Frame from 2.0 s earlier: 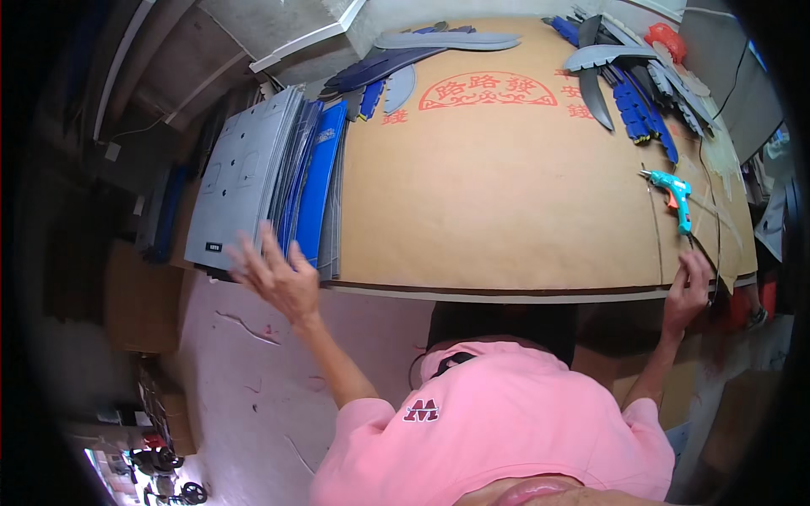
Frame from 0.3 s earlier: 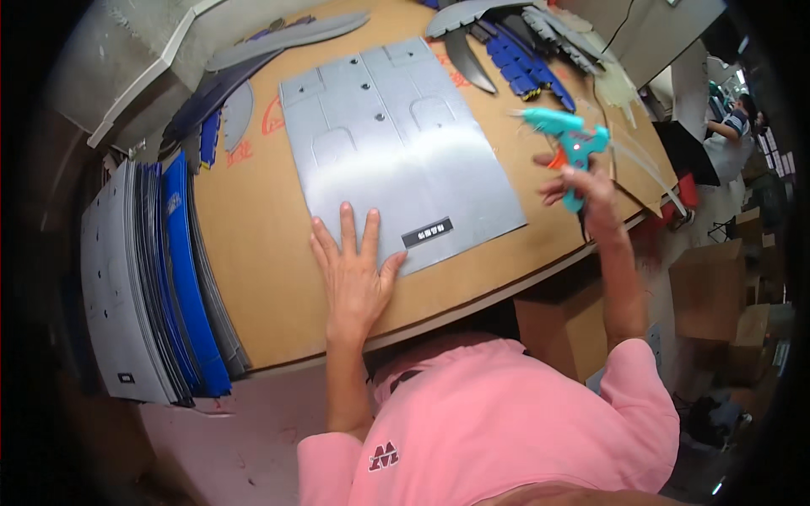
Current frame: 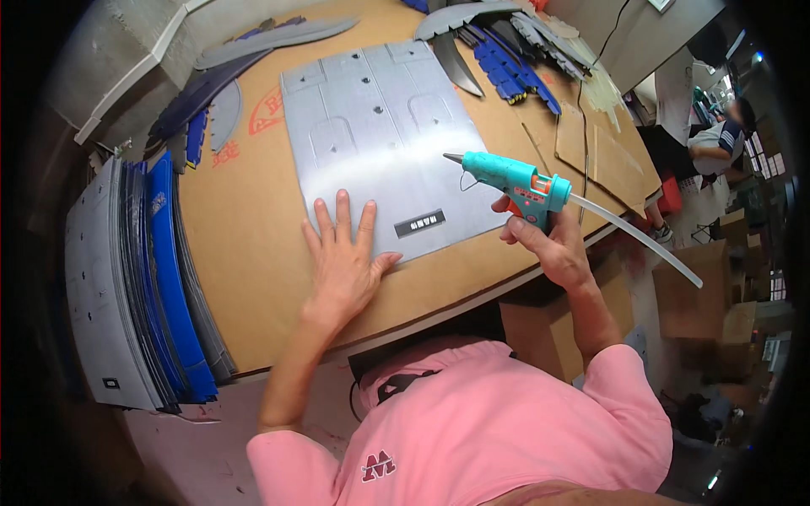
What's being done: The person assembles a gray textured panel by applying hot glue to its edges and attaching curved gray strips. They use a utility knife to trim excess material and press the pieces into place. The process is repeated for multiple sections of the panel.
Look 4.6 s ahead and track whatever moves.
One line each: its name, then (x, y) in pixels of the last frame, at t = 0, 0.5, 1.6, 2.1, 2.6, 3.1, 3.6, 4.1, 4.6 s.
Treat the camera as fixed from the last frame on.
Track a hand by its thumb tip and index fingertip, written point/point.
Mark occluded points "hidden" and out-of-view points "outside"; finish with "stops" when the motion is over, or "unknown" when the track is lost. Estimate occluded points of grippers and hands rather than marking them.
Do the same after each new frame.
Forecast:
teal hot glue gun: (521, 181) (496, 83) (516, 259) (470, 279) (463, 278) (456, 283) (475, 277) stops
left hand: (391, 257)/(366, 206) (385, 268)/(365, 213) (377, 275)/(354, 217) unknown
right hand: (512, 222)/(507, 192) (481, 102)/(476, 96) (501, 296)/(503, 261) (460, 320)/(462, 281) (452, 315)/(459, 275) (450, 319)/(453, 283) (461, 312)/(471, 275) (469, 303)/(485, 269) (468, 311)/(484, 271)

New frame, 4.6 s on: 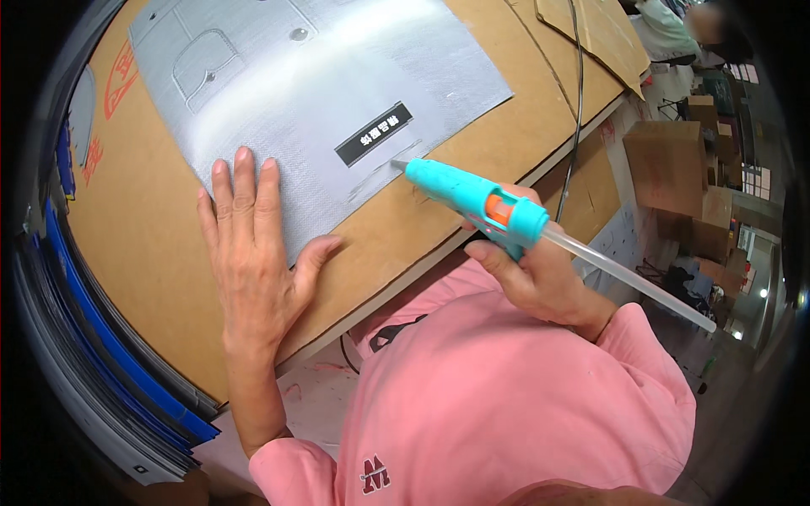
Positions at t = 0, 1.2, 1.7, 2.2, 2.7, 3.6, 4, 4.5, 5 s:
teal hot glue gun: (483, 204) (583, 3) (589, 4) (601, 13) (608, 9) stops
curved gray collar strip: hidden hidden hidden hidden hidden (490, 289) (416, 331) (424, 256) (437, 221)
left hand: (327, 235)/(267, 160) (321, 232)/(261, 173) (318, 226)/(258, 173) (320, 228)/(254, 172) (336, 235)/(262, 178) (298, 185)/(242, 118) (317, 273)/(331, 288) (427, 303)/(394, 303) (408, 279)/(383, 253)
right hand: (471, 253)/(482, 191) (569, 12)/(569, 15) (576, 12)/(593, 10) (581, 48)/(618, 43) outside (479, 233)/(460, 245) (517, 369)/(406, 308) (517, 205)/(468, 201) (506, 189)/(477, 169)

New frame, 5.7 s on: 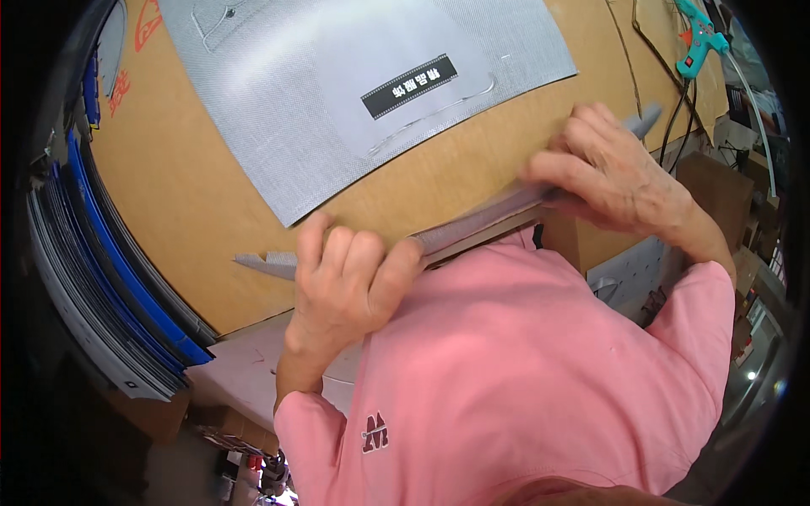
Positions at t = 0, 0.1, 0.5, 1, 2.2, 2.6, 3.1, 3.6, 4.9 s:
curved gray collar strip: (471, 224) (474, 221) (472, 238) (455, 225) (443, 159) (429, 134) (418, 108) (422, 98) (423, 101)
left hand: (408, 255)/(405, 240) (413, 256)/(405, 235) (392, 260)/(411, 256) (392, 262)/(403, 256) (358, 200)/(361, 168) (328, 186)/(329, 148) (332, 168)/(333, 136) (342, 166)/(349, 128) (348, 171)/(391, 90)
right hand: (562, 201)/(527, 171) (549, 193)/(512, 160) (556, 207)/(524, 192) (543, 199)/(521, 182) (537, 153)/(506, 123) (550, 135)/(525, 106) (551, 98)/(512, 73) (556, 100)/(512, 70) (501, 118)/(450, 85)

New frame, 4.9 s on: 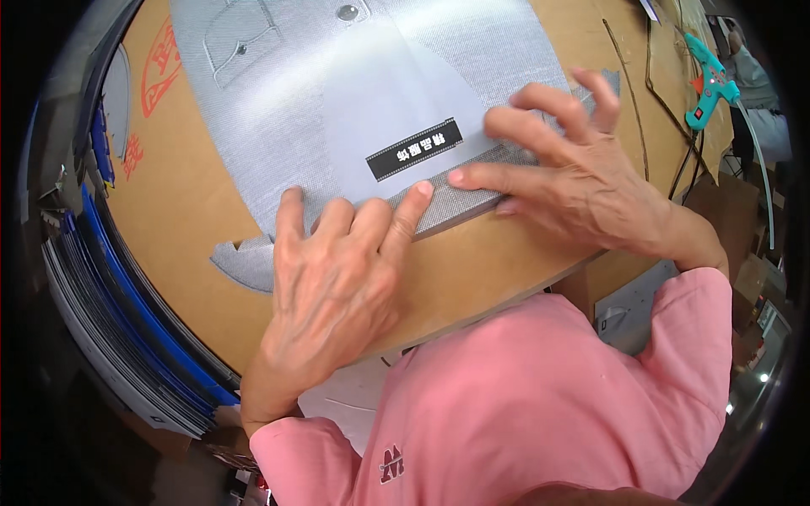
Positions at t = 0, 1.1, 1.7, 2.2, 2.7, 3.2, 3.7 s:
gray shirt-print panel: (358, 51) (358, 51) (363, 71) (382, 108) (381, 100) (378, 93) (378, 93)
curved gray collar strip: (443, 202) (444, 193) (458, 213) (466, 244) (473, 242) (474, 241) (472, 234)
left hand: (373, 262)/(411, 186) (368, 247)/(392, 190) (380, 261)/(408, 212) (391, 295)/(401, 253) (377, 295)/(401, 254) (381, 292)/(403, 252) (385, 287)/(403, 251)
right hand: (514, 206)/(468, 183) (528, 191)/(503, 155) (537, 209)/(515, 169) (551, 232)/(528, 207) (574, 203)/(562, 187) (577, 187)/(590, 126) (549, 135)/(587, 84)

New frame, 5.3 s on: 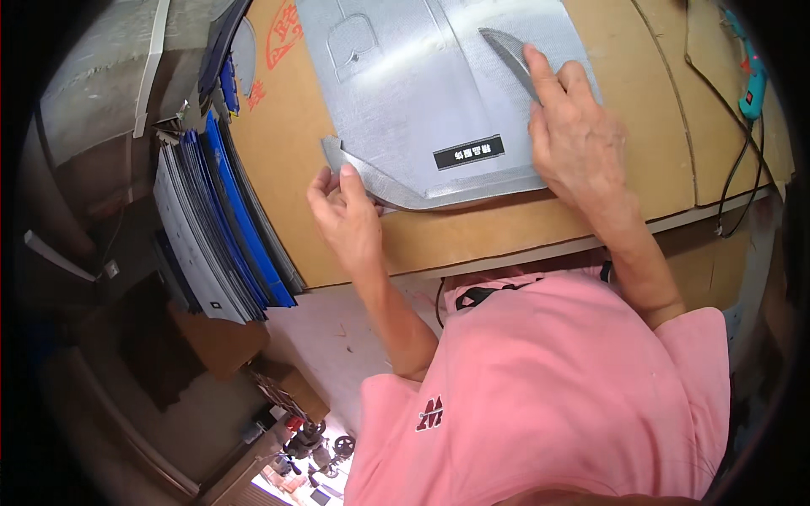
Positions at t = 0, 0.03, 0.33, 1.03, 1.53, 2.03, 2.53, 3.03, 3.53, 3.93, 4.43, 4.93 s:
gray shirt-print panel: (440, 70) (440, 70) (440, 70) (440, 70) (440, 70) (422, 51) (428, 62) (431, 70) (440, 75) stops
teal hot glue gun: hidden hidden hidden hidden hidden hidden hidden (519, 84) (489, 81) (463, 105) (469, 94) (455, 137)
curved gray collar strip: (478, 190) (479, 189) (472, 187) (474, 186) (481, 188) (492, 209) (495, 199) (478, 216) (476, 211) (471, 210) (470, 210) (464, 212)
left hand: (351, 176)/(337, 172) (349, 172)/(331, 172) (357, 162)/(319, 161) (374, 111)/(355, 111) (402, 140)/(384, 102) (446, 195)/(390, 144) (463, 193)/(390, 141) (477, 240)/(386, 174) (480, 243)/(397, 178) (478, 240)/(396, 177) (473, 234)/(401, 184) (464, 229)/(406, 192)
right hand: (542, 110)/(532, 56) (541, 110)/(532, 56) (532, 113)/(523, 57) (538, 111)/(527, 60) (535, 114)/(519, 62) (517, 147)/(493, 97) unknown

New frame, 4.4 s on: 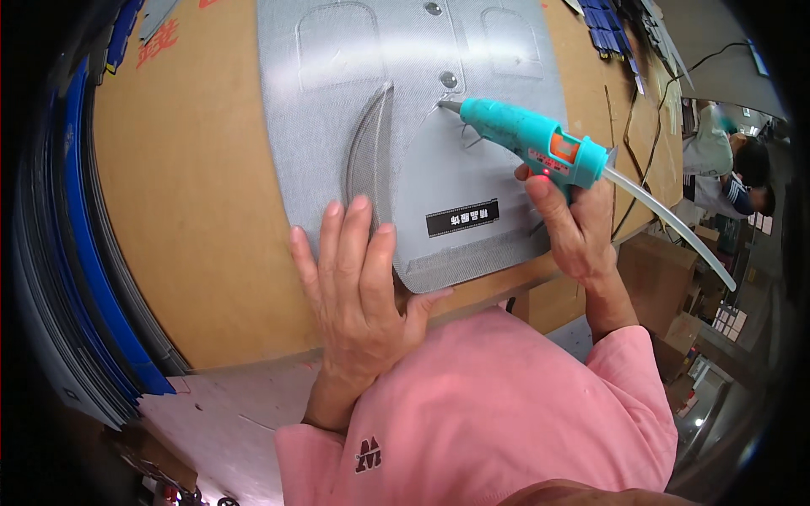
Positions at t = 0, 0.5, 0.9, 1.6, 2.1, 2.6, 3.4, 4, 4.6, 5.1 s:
teal hot glue gun: (538, 142) (515, 182) (519, 170) (503, 225) (488, 231) (480, 262) (537, 187) (570, 150) (562, 167) (611, 152)
curved gray collar strip: (471, 259) (471, 263) (471, 263) (467, 266) (461, 269) (451, 284) (476, 265) (458, 257) (459, 259) (469, 241)
left hand: (448, 284)/(386, 224) (445, 280)/(397, 236) (419, 279)/(398, 276) (429, 276)/(400, 278) (393, 276)/(395, 304) (385, 274)/(391, 305) (420, 272)/(382, 243) (349, 184)/(320, 144) (357, 184)/(332, 135) (376, 151)/(367, 105)
right hand: (527, 182)/(529, 149) (511, 219)/(515, 175) (514, 206)/(514, 173) (512, 261)/(507, 209) (506, 269)/(498, 219) (501, 299)/(501, 236) (513, 215)/(507, 167) (539, 174)/(491, 164) (530, 192)/(495, 165) (585, 168)/(545, 162)

